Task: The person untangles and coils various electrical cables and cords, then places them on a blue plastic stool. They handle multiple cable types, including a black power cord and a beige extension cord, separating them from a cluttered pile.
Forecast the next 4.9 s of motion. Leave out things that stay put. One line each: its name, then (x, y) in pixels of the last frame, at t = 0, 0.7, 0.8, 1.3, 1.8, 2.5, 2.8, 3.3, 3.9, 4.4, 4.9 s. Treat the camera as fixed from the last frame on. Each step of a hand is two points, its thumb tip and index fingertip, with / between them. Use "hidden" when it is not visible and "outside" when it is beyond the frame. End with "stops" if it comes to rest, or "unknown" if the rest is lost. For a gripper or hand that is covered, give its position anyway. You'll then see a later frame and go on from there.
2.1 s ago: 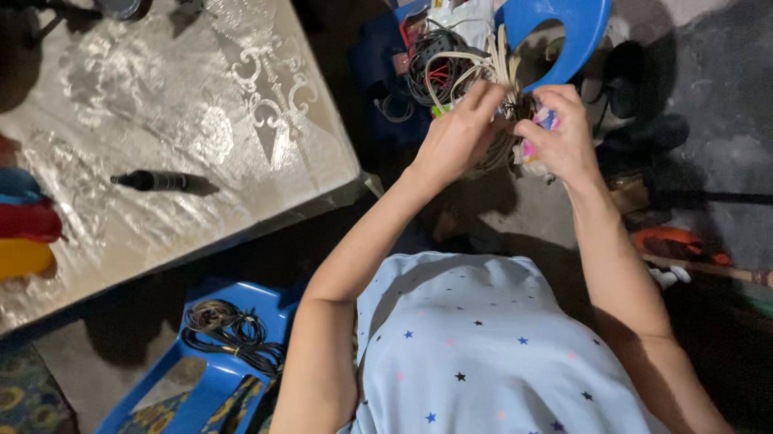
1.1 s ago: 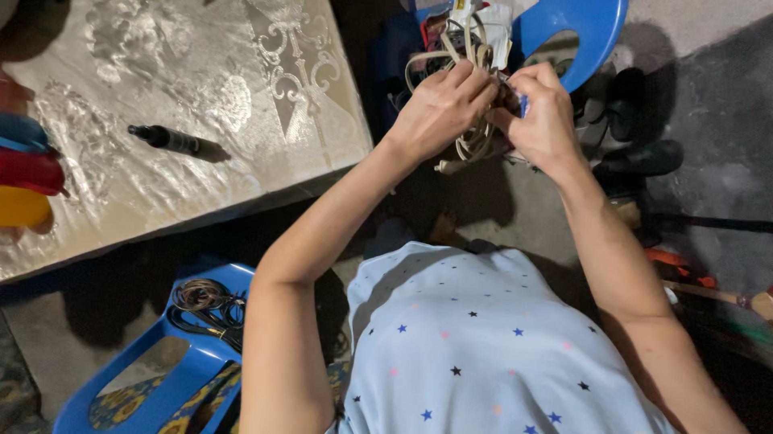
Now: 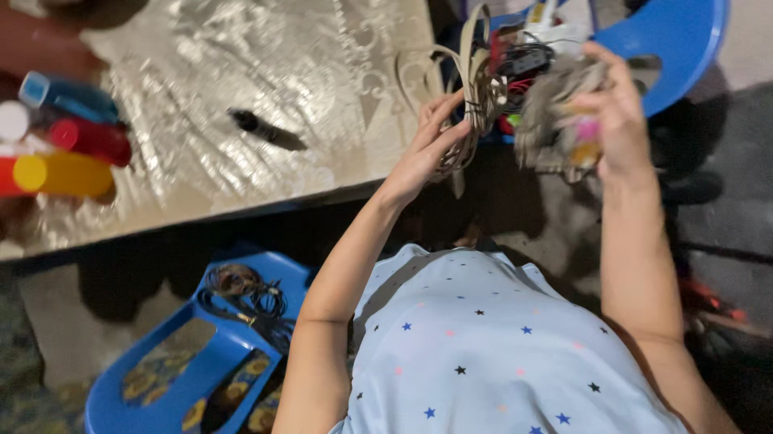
beige extension cord with power strip: (469, 96) (353, 113) (359, 108) (372, 97) (384, 88) (394, 92) (398, 91) (399, 96) (393, 95) stops
multicolored cleaning rag: (560, 121) (345, 119) stops
black twist tie: (473, 106) (360, 126) (369, 124) (397, 123) (422, 130) (418, 119) (426, 123) (424, 127) (418, 122) stops
left hand: (465, 126)/(462, 91) (376, 137)/(344, 107) (386, 141)/(354, 111) (408, 139)/(371, 96) (425, 141)/(392, 95) (412, 129)/(397, 103) (420, 133)/(403, 103) (420, 138)/(407, 112) (413, 127)/(394, 103) (404, 119)/(400, 107) (405, 116)/(391, 102)
right hand: (585, 102)/(586, 59) (404, 71)/(407, 60) (387, 125)/(387, 92) (425, 101)/(415, 120) (435, 145)/(438, 147) (452, 105)/(439, 117) (460, 113)/(456, 132) (448, 120)/(452, 112) (446, 129)/(445, 127) (439, 139)/(441, 134) (431, 136)/(438, 132)

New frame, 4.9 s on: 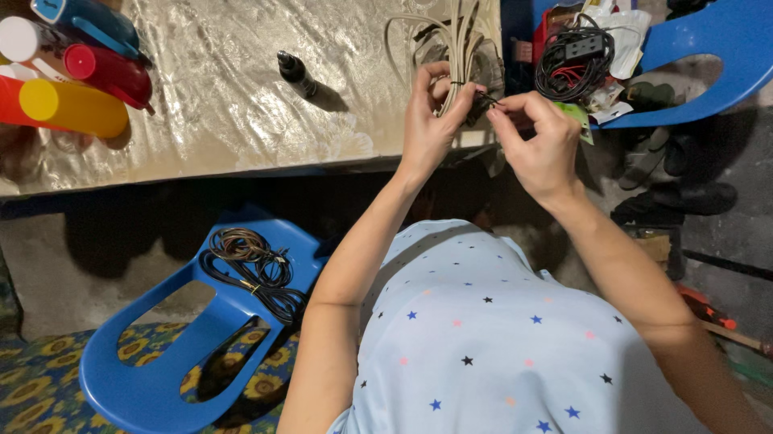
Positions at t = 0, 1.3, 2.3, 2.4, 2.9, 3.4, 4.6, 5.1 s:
beige extension cord with power strip: (459, 63) (463, 64) (465, 67) (464, 67) (466, 71) (478, 78) (484, 75) (481, 72)
black twist tie: (479, 95) (467, 87) (473, 95) (476, 94) (472, 91) (475, 98) (484, 97) (501, 103)
left hand: (470, 87)/(456, 70) (472, 87)/(459, 71) (468, 91)/(462, 75) (469, 94)/(459, 75) (483, 101)/(462, 72) (489, 108)/(476, 72) (493, 104)/(486, 68) (485, 97)/(476, 65)
right hand: (495, 113)/(504, 109) (487, 122)/(495, 120) (489, 121)/(495, 115) (495, 121)/(499, 106) (498, 111)/(506, 109) (500, 106)/(503, 106) (499, 125)/(506, 125) (507, 110)/(510, 106)

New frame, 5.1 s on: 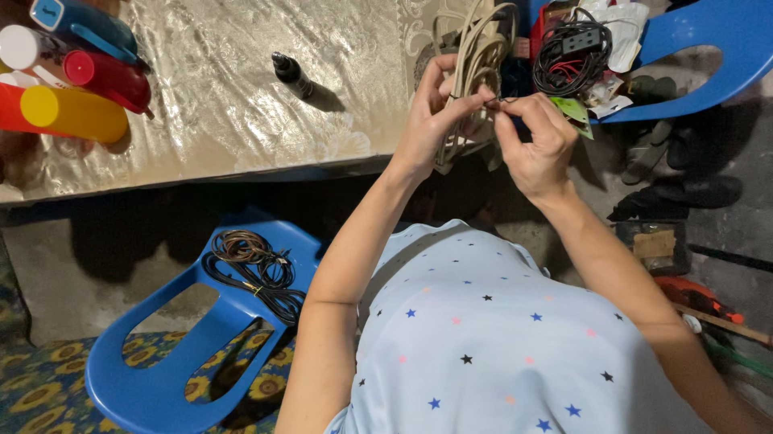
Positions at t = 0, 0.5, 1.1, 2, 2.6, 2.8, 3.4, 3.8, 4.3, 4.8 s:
beige extension cord with power strip: (473, 72) (468, 73) (473, 87) (428, 72) (385, 66) (370, 61) (354, 51) (435, 33) (415, 22) (518, 59)
multicolored cleaning rag: (440, 65) (440, 65) (440, 65) (440, 65) (440, 65) (422, 51) (452, 56) (481, 104) (512, 55) (613, 158)
black twist tie: (493, 102) (481, 94) (444, 57) (409, 21) outside outside stops
left hand: (478, 97)/(468, 66) (477, 112)/(461, 61) (465, 117)/(453, 61) (434, 99)/(405, 60) (388, 90)/(366, 66) (371, 81)/(348, 58) (350, 59)/(331, 41) (425, 21)/(418, 14) outside outside
right hand: (501, 110)/(504, 106) (517, 90)/(525, 92) (531, 46)/(534, 52) (488, 0)/(487, 3) outside (424, 77)/(422, 29) (466, 57)/(465, 53) (481, 110)/(466, 81) (522, 40)/(468, 55) (635, 166)/(585, 137)

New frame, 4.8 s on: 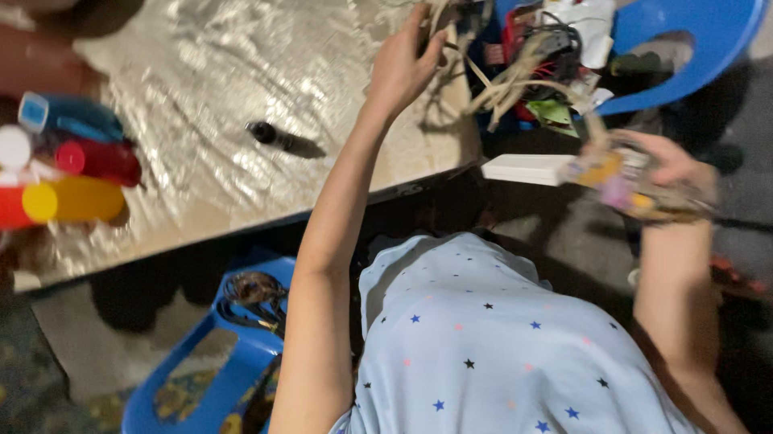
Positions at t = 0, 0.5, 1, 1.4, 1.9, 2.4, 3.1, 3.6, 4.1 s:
beige extension cord with power strip: (513, 90) (620, 240) (669, 232) (626, 248) (587, 265) (595, 244) (578, 233) (507, 246) (530, 237)
multicolored cleaning rag: (634, 181) (725, 339) (718, 312) (754, 290) (665, 221) (634, 254) (644, 210) (568, 228) (570, 276)
left hand: (440, 36)/(428, 4) (614, 132)/(618, 102) (648, 246)/(666, 218) (655, 220)/(674, 233) (627, 207)/(645, 191) (648, 189)/(653, 180) (571, 252)/(561, 261) (550, 227)/(550, 215) (540, 255)/(534, 246)
right hand: (658, 176)/(598, 151) (766, 341)/(714, 286) (754, 303)/(707, 273) outside/(772, 238) (647, 241)/(687, 216) (636, 250)/(629, 232) (677, 186)/(646, 177) (634, 216)/(620, 191) (602, 263)/(570, 235)

